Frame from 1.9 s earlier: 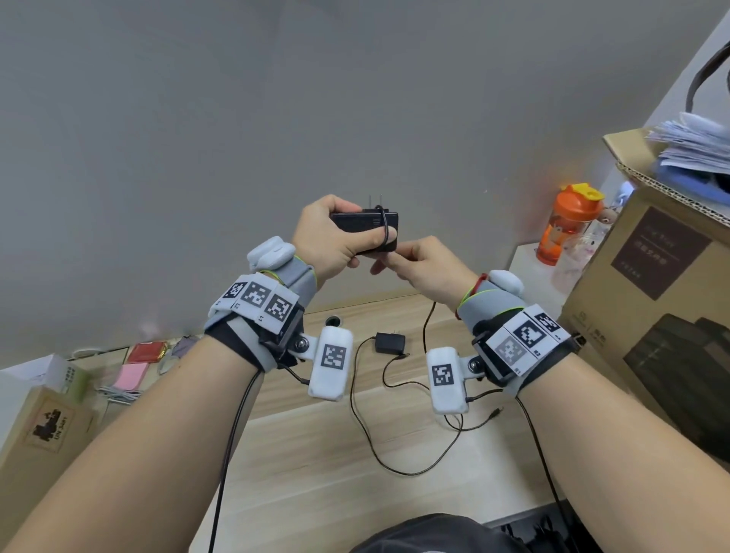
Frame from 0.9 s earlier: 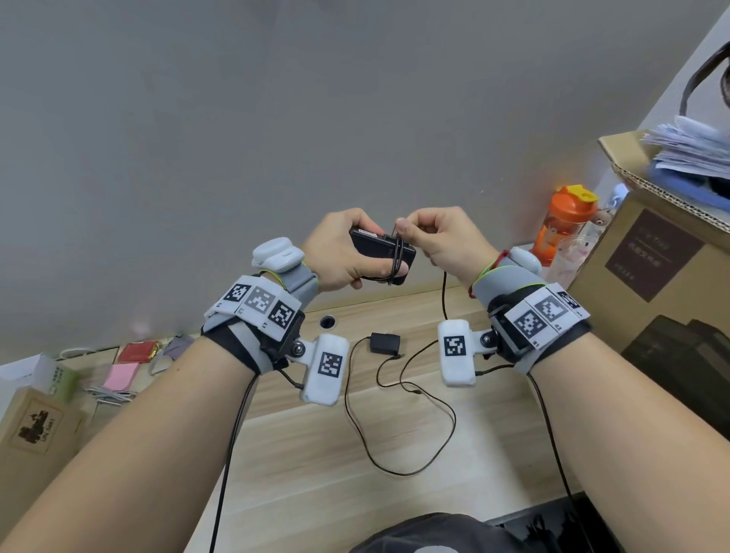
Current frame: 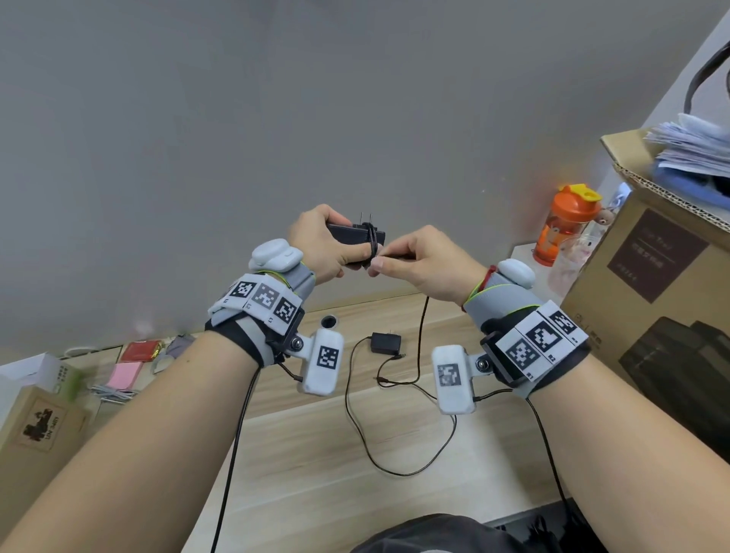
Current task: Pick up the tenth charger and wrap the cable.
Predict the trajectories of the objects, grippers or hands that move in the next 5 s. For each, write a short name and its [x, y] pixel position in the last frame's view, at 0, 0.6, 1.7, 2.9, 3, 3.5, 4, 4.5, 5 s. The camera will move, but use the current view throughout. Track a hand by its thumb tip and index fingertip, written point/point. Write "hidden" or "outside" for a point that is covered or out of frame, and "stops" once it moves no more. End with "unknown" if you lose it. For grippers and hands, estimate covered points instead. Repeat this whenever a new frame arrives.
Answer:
black charger with cable: [357, 242] [378, 260] [391, 246] [390, 257] [393, 252] [363, 226] [368, 248] [378, 239] [379, 236]
left hand: [378, 248]/[350, 229] [399, 277]/[373, 249] [409, 260]/[382, 234] [413, 276]/[384, 247] [411, 266]/[385, 241] [387, 227]/[372, 210] [385, 253]/[377, 239] [375, 237]/[374, 222] [383, 245]/[371, 220]
right hand: [373, 261]/[370, 272] [393, 239]/[400, 239] [401, 209]/[403, 216] [403, 217]/[412, 229] [406, 218]/[409, 235] [381, 262]/[378, 277] [390, 238]/[382, 241] [383, 248]/[399, 237] [386, 238]/[404, 240]

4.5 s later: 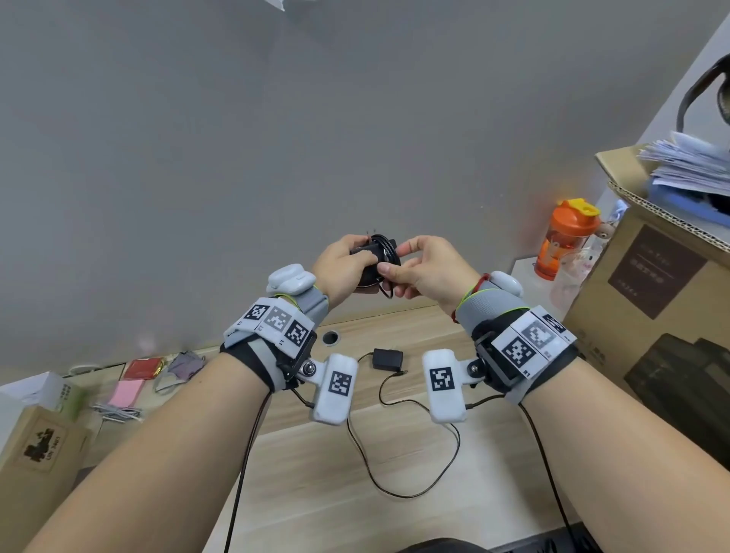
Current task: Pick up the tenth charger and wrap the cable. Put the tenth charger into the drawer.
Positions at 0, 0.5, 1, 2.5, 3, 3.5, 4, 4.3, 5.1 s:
black charger with cable: [375, 259] [376, 255] [380, 261] [373, 267] [378, 277] [393, 322] [438, 378] [468, 401] outside
left hand: [373, 257]/[371, 241] [380, 265]/[368, 239] [384, 274]/[376, 245] [396, 266]/[388, 272] [401, 299]/[378, 281] [406, 354]/[394, 321] [449, 400]/[435, 376] [496, 431]/[472, 397] outside
right hand: [380, 268]/[396, 256] [382, 257]/[400, 260] [395, 261]/[400, 256] [394, 244]/[407, 238] [388, 245]/[404, 247] [406, 299]/[402, 299] [451, 357]/[439, 373] [476, 383]/[467, 392] outside

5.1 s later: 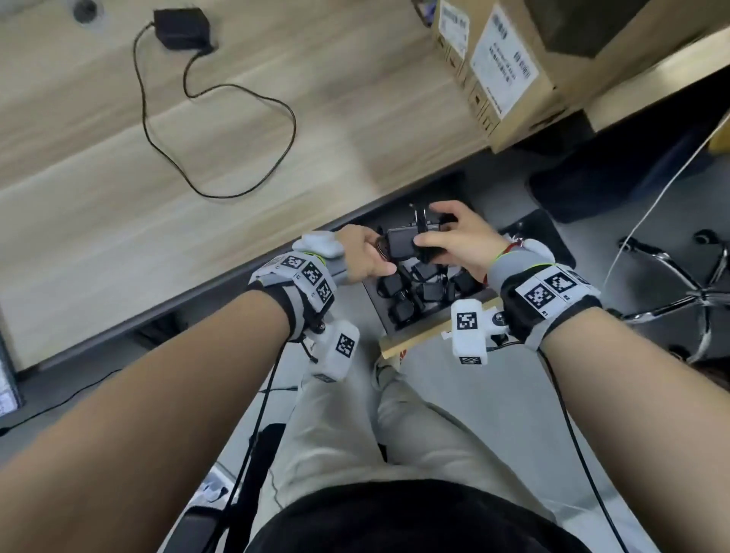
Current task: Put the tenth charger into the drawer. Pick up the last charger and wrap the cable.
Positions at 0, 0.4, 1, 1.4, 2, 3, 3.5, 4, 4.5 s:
black charger with cable: [411, 241] [409, 255] [370, 228] [372, 235] [373, 241] hidden hidden hidden hidden
black charger with cable: [181, 28] [181, 28] [181, 28] [181, 28] [181, 28] [181, 28] [177, 30] [184, 85] outside
left hand: [395, 268]/[382, 252] [380, 280]/[369, 278] [369, 270]/[352, 255] [368, 269]/[350, 254] [378, 276]/[369, 274] [181, 127]/[174, 136] [141, 110]/[137, 109] [124, 77]/[113, 87] outside
right hand: [412, 240]/[423, 210] [410, 258]/[419, 242] [373, 226]/[382, 217] [371, 238]/[385, 230] [397, 247]/[399, 239] [214, 86]/[225, 94] [170, 48]/[165, 4] [169, 101]/[167, 67] outside

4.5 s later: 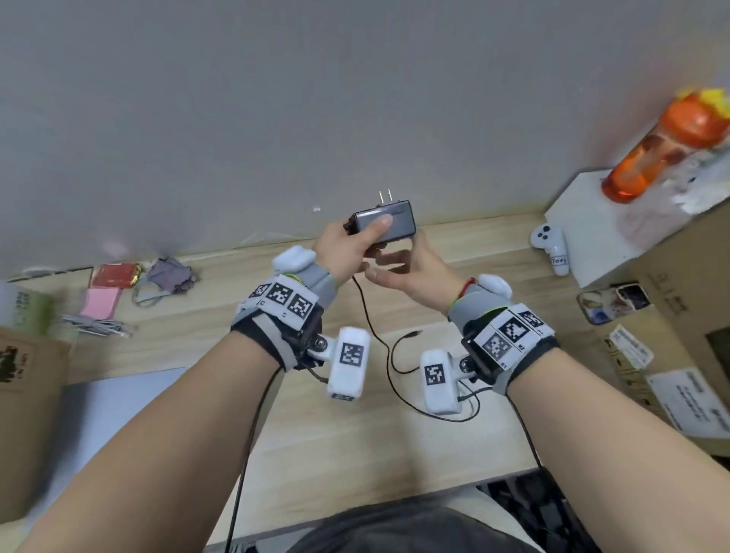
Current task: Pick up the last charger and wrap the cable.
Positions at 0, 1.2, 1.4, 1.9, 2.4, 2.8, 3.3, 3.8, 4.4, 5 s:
black charger with cable: [383, 221] [334, 184] [333, 191] [318, 209] [347, 228] [331, 174] [319, 207] [352, 211] [310, 161] [334, 217]
left hand: [389, 219]/[386, 224] [361, 163]/[340, 177] [365, 181]/[342, 179] [362, 191]/[328, 192] [380, 226]/[356, 218] [362, 162]/[340, 165] [356, 199]/[331, 194] [382, 216]/[361, 204] [347, 144]/[303, 155] [365, 222]/[334, 207]
right hand: [369, 273]/[390, 239] [373, 202]/[368, 215] [372, 212]/[380, 230] [366, 209]/[381, 226] [370, 158]/[390, 172] [359, 184]/[361, 213] [347, 179]/[357, 199] [369, 153]/[381, 182] [344, 200]/[337, 224] [357, 161]/[371, 173]

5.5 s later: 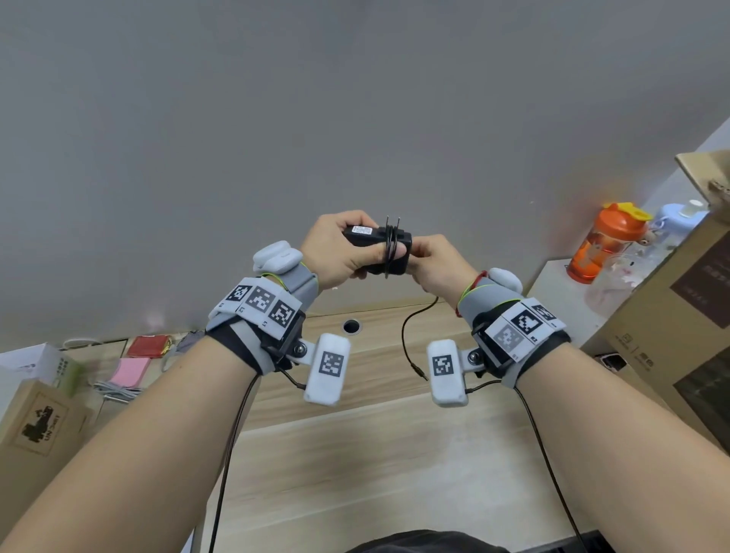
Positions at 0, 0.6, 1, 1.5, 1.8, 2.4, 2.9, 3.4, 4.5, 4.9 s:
black charger with cable: [378, 249] [355, 258] [376, 269] [368, 229] [347, 239] [359, 256] [358, 244] [369, 248] [364, 269] [373, 280]
left hand: [399, 249]/[377, 245] [380, 255]/[356, 252] [399, 275]/[374, 266] [387, 220]/[367, 225] [367, 226]/[343, 235] [374, 247]/[375, 237] [364, 247]/[361, 229] [375, 249]/[364, 231] [374, 235]/[374, 266] [387, 272]/[378, 277]
right hand: [393, 252]/[388, 268] [378, 255]/[377, 269] [392, 232]/[402, 238] [379, 250]/[375, 273] [369, 269]/[365, 282] [376, 241]/[372, 241] [365, 263]/[384, 241] [381, 248]/[393, 244] [396, 241]/[401, 239] [395, 246]/[408, 241]

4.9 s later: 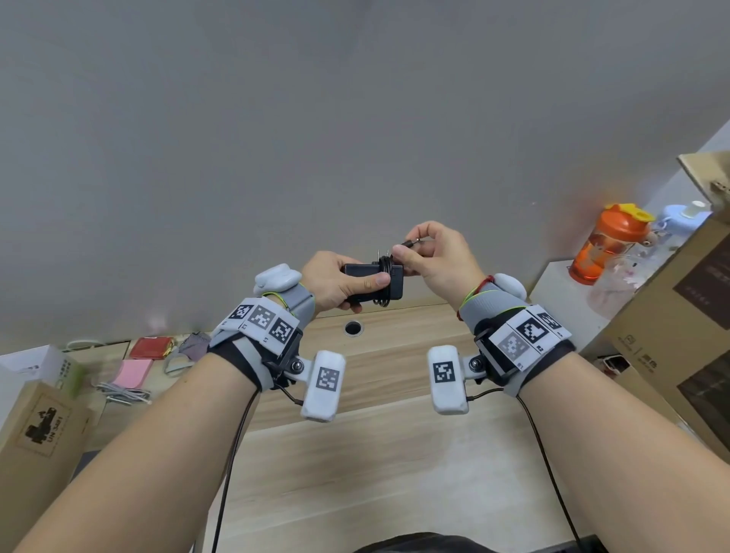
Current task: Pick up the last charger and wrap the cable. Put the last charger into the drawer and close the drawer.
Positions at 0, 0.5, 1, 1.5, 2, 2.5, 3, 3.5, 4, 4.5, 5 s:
black charger with cable: [374, 282] [415, 316] [516, 377] [627, 480] outside outside [560, 552] [563, 549] outside outside hidden
dark drawer with wooden front: [573, 546] [573, 546] [573, 546] [573, 546] [573, 546] [573, 546] [573, 546] [573, 546] [573, 546] outside [581, 551]
left hand: [389, 274]/[380, 279] [433, 319]/[417, 319] [513, 401]/[505, 375] [618, 505]/[602, 481] outside outside outside outside outside outside outside
right hand: [396, 248]/[409, 243] [431, 282]/[444, 280] [534, 345]/[516, 360] [612, 478]/[611, 469] outside outside [559, 544]/[567, 534] [563, 544]/[570, 532] outside outside outside

